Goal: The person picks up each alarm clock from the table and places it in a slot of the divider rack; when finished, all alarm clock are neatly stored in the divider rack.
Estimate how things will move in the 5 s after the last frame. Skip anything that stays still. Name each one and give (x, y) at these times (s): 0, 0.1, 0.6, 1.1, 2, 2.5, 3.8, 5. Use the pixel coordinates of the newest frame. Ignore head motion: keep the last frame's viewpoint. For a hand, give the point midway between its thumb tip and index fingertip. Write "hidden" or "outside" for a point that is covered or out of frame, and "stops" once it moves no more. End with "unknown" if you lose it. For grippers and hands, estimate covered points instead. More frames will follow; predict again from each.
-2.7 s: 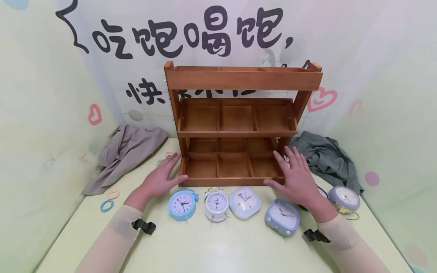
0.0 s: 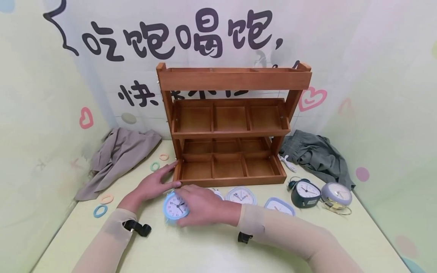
light blue round twin-bell alarm clock: (177, 207) (178, 203) (194, 171) (197, 164) stops
white round twin-bell alarm clock: (216, 196) (216, 196) (216, 196) (216, 196) (216, 196) (216, 196) (220, 182) (229, 165)
right hand: (175, 206) (177, 202) (193, 172) (194, 164) (196, 165) (207, 200) (218, 183) (226, 166)

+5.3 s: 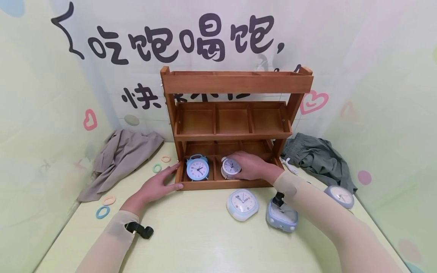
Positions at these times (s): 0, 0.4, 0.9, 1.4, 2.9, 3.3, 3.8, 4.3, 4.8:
pale rounded-square alarm clock: (242, 205) (242, 205) (242, 205) (242, 205) (239, 198) (249, 179) (261, 163) (261, 166) (262, 168)
right hand: (229, 169) (231, 168) (240, 173) (240, 199) (239, 200) (248, 181) (260, 164) (259, 167) (260, 167)

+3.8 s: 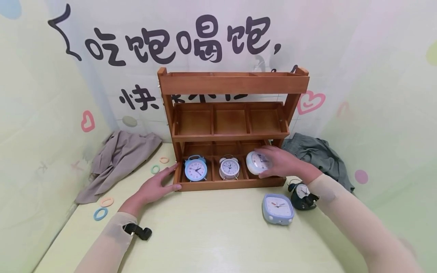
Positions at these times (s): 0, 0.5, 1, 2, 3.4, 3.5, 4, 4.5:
periwinkle square alarm clock: (278, 209) (278, 209) (278, 209) (276, 208) (214, 133) (209, 129) (192, 118) (191, 118)
right hand: (257, 164) (257, 167) (258, 167) (271, 202) (209, 137) (203, 132) (185, 120) (183, 121)

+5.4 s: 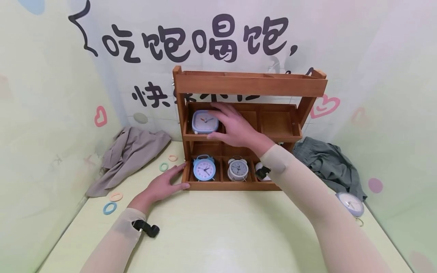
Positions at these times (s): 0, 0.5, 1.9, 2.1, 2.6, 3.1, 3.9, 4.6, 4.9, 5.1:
dark green twin-bell alarm clock: (324, 202) (324, 202) (313, 203) (312, 203) (308, 197) (282, 146) (244, 118) (241, 120) stops
right hand: (207, 124) (251, 147) (306, 204) (306, 204) (302, 198) (276, 149) (238, 118) (235, 118) (238, 121) (244, 125)

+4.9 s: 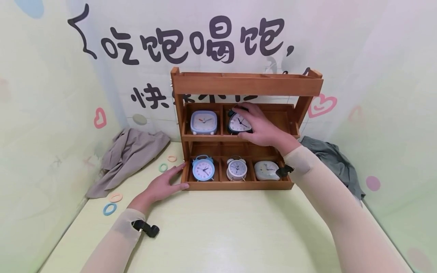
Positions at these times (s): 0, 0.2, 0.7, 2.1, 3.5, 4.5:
purple round alarm clock with gold handle: hidden hidden hidden (342, 205) (284, 122) (272, 121)
right hand: (236, 121) (242, 125) (278, 144) (335, 200) (282, 122) (266, 124)

